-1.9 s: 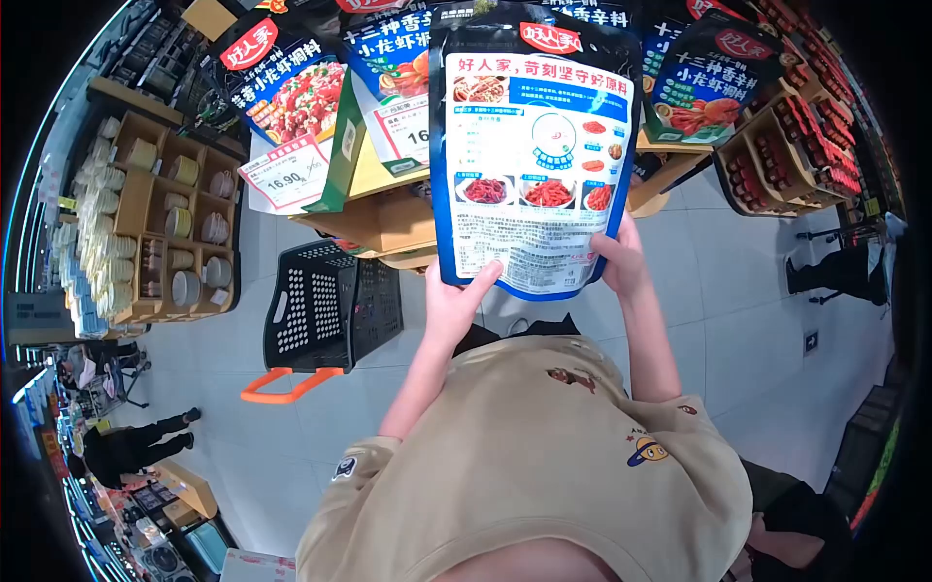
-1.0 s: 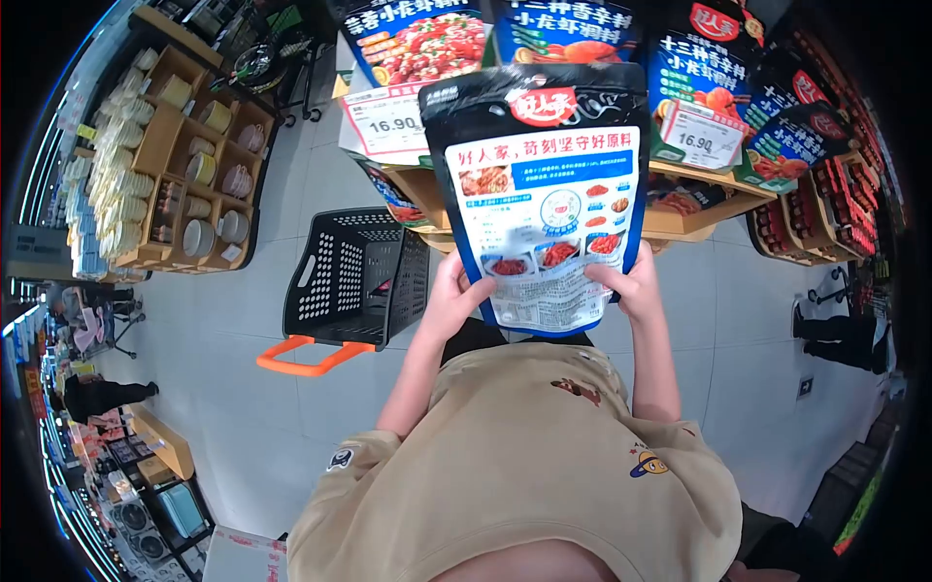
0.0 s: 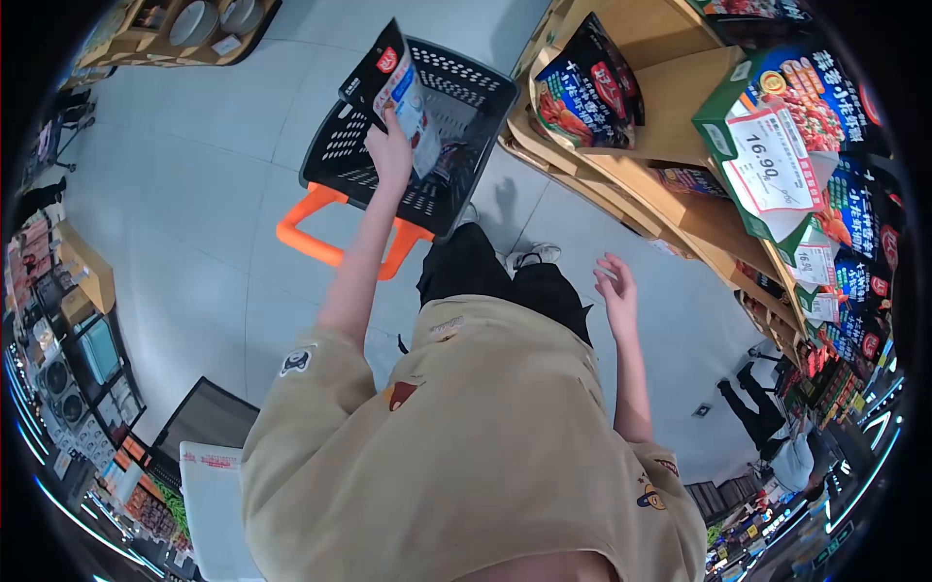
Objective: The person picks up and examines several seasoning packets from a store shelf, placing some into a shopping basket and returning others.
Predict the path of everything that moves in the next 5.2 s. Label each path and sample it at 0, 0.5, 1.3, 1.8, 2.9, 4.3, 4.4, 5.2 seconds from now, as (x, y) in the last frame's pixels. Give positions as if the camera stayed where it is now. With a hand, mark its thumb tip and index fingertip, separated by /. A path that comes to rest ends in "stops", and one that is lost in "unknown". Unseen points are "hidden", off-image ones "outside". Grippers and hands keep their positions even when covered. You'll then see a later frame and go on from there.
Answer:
blue and black crayfish seasoning packet: (396, 102) (397, 109) (448, 143) (473, 142) hidden hidden hidden hidden
blue and black crayfish seasoning packet: (849, 215) (849, 215) (849, 215) (849, 215) (849, 215) (835, 239) (839, 242) (859, 253)
left hand: (390, 111)/(393, 113) (395, 106)/(404, 120) (453, 152)/(460, 154) (459, 154)/(464, 156) (471, 251)/(471, 249) (499, 219)/(500, 220) (503, 217)/(504, 217) (799, 366)/(829, 316)
right hand: (602, 275)/(607, 257) (596, 345)/(597, 335) (592, 371)/(594, 361) (631, 331)/(632, 322) (876, 302)/(885, 306) unknown

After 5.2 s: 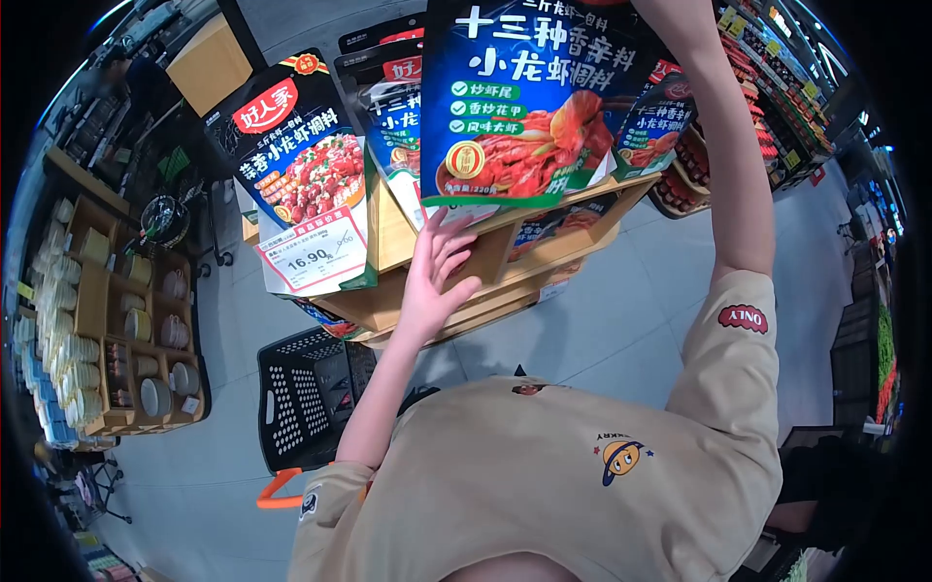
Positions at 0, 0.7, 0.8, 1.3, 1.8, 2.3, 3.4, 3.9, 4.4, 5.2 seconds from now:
blue and black crayfish seasoning packet: (532, 80) (470, 157) (466, 157) (544, 209) (541, 215) (523, 222) (521, 238) (529, 241) (547, 239) (545, 252)
left hand: (480, 278)/(445, 210) (455, 253)/(452, 223) (450, 253)/(448, 225) (488, 287)/(484, 255) (440, 314)/(454, 262) (461, 317)/(458, 277) (469, 309)/(468, 281) (487, 309)/(484, 285) (517, 307)/(512, 290) (528, 318)/(523, 303)
right hand: outside (578, 142)/(578, 107) (572, 184)/(568, 150) (554, 261)/(537, 229) unknown

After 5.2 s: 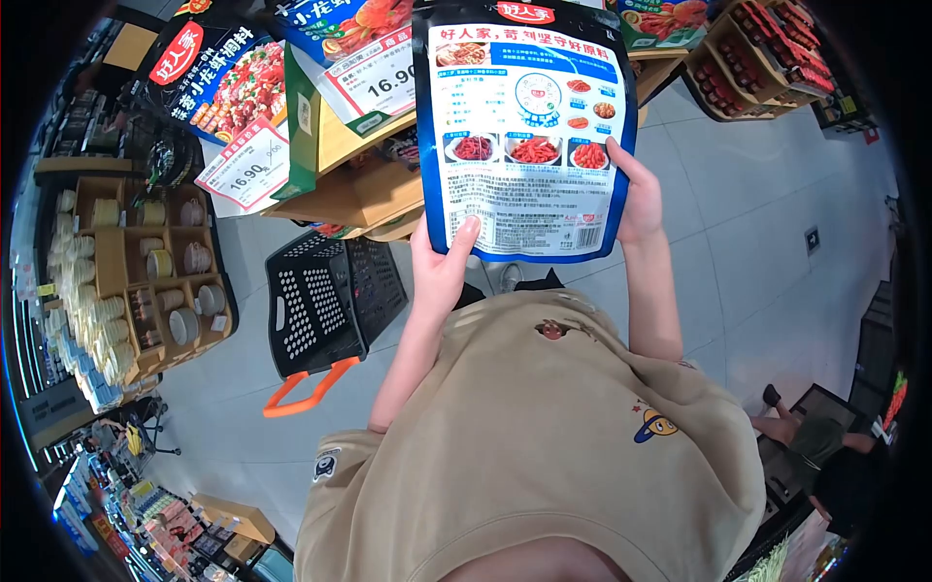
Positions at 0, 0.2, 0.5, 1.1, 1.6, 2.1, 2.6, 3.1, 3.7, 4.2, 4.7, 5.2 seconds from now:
blue and black crayfish seasoning packet: (524, 132) (517, 135) (495, 143) (473, 142) (453, 143) (458, 205) (456, 152) (454, 162) (367, 285) (268, 317) (288, 283) (312, 263)
left hand: (471, 219)/(469, 198) (466, 225)/(463, 202) (445, 236)/(442, 214) (431, 240)/(428, 218) (409, 233)/(407, 210) (449, 260)/(515, 253) (366, 248)/(424, 204) (364, 257)/(409, 218) (327, 306)/(316, 285) (255, 331)/(258, 326) (275, 295)/(279, 291) (299, 269)/(304, 267)
right hand: (614, 143)/(572, 125) (609, 143)/(566, 126) (585, 150)/(546, 132) (570, 145)/(524, 131) (578, 127)/(525, 117) (497, 163)/(466, 147) (519, 134)/(512, 121) (511, 148)/(506, 132) (398, 270)/(400, 255) (386, 290)/(383, 281) (486, 335)/(490, 331) (524, 384)/(526, 384)

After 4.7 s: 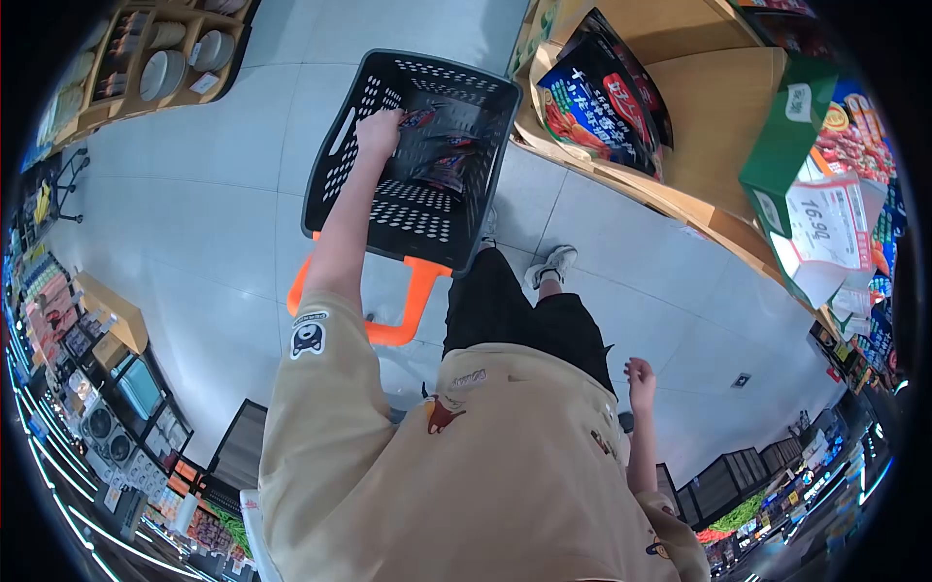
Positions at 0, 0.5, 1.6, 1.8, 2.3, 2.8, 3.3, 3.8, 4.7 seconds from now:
blue and black crayfish seasoning packet: (425, 119) (456, 109) hidden hidden hidden hidden hidden hidden hidden
blue and black crayfish seasoning packet: (867, 350) (867, 350) (867, 350) (867, 350) (867, 350) (871, 353) hidden (862, 442) (855, 287)
left hand: (393, 121)/(399, 118) (431, 102)/(437, 103) (501, 218)/(494, 213) (526, 232)/(519, 231) (512, 273)/(508, 269) (550, 256)/(545, 257) (591, 264)/(589, 259) (787, 400)/(830, 349) (825, 395)/(835, 363)
right hand: (632, 364)/(631, 359) (617, 407)/(613, 404) (717, 337)/(715, 330) (821, 359)/(822, 353) unknown

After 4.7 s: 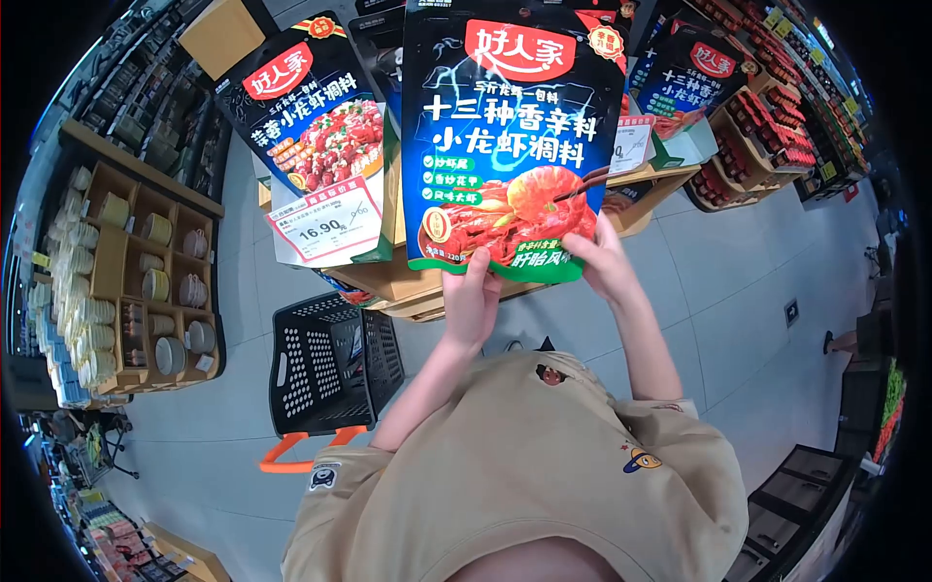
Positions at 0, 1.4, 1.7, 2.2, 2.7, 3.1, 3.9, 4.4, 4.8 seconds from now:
blue and black crayfish seasoning packet: (513, 143) (554, 187) (552, 190) (519, 188) (517, 211) (510, 207) (617, 179) (646, 185) (640, 178)
left hand: (483, 248)/(474, 218) (435, 267)/(471, 242) (492, 298)/(490, 259) (464, 296)/(458, 264) (440, 300)/(436, 269) (439, 300)/(441, 271) (601, 268)/(585, 232) (638, 267)/(615, 233) (630, 271)/(609, 234)
right hand: (564, 235)/(558, 193) (598, 260)/(582, 215) (594, 264)/(581, 220) (589, 286)/(573, 233) (522, 333)/(548, 267) (527, 321)/(552, 267) (669, 267)/(666, 226) (698, 262)/(689, 223) (695, 256)/(686, 219)

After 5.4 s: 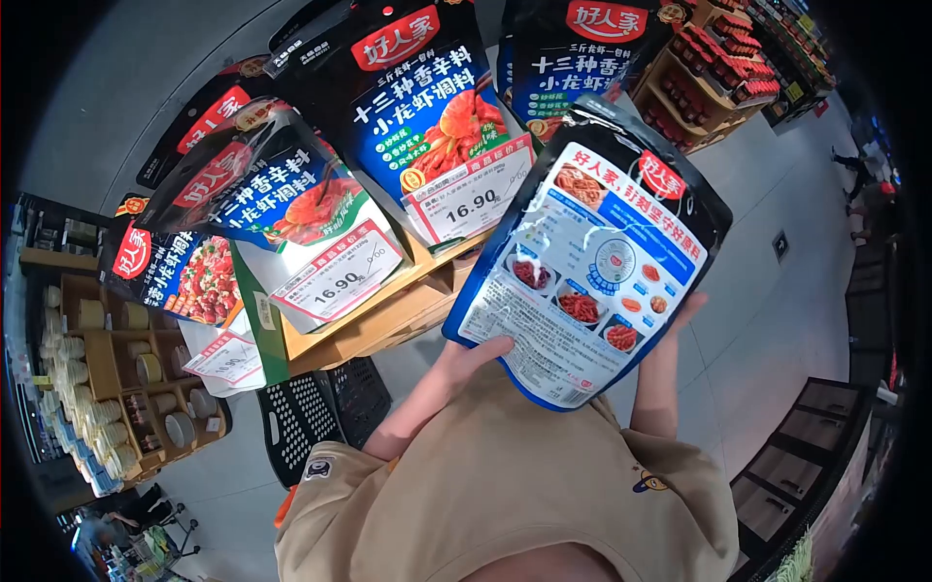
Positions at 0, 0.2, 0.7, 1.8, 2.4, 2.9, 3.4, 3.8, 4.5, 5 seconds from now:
blue and black crayfish seasoning packet: (590, 259) (612, 297) (592, 356) (306, 479) (280, 421) (300, 424) (306, 431) hidden hidden hidden
black shopping basket with orange handle: (320, 415) (320, 415) (320, 415) (320, 415) (320, 415) (320, 415) (308, 424) (320, 427) (359, 438) (389, 434)
left hand: (500, 339)/(499, 296) (518, 342)/(529, 307) (503, 372)/(532, 361) (304, 476)/(304, 469) (278, 423)/(280, 419) (293, 424)/(295, 421) (316, 505)/(314, 517) (342, 513)/(334, 516) (395, 488)/(389, 497) (436, 464)/(434, 480)
right hand: (695, 296)/(655, 245) (701, 266)/(663, 227) (683, 313)/(677, 285) (366, 460)/(358, 451) (513, 474)/(517, 470) (515, 490)/(516, 487) (517, 472)/(517, 469) (548, 456)/(547, 452) (596, 411)/(595, 408) (626, 311)/(623, 309)

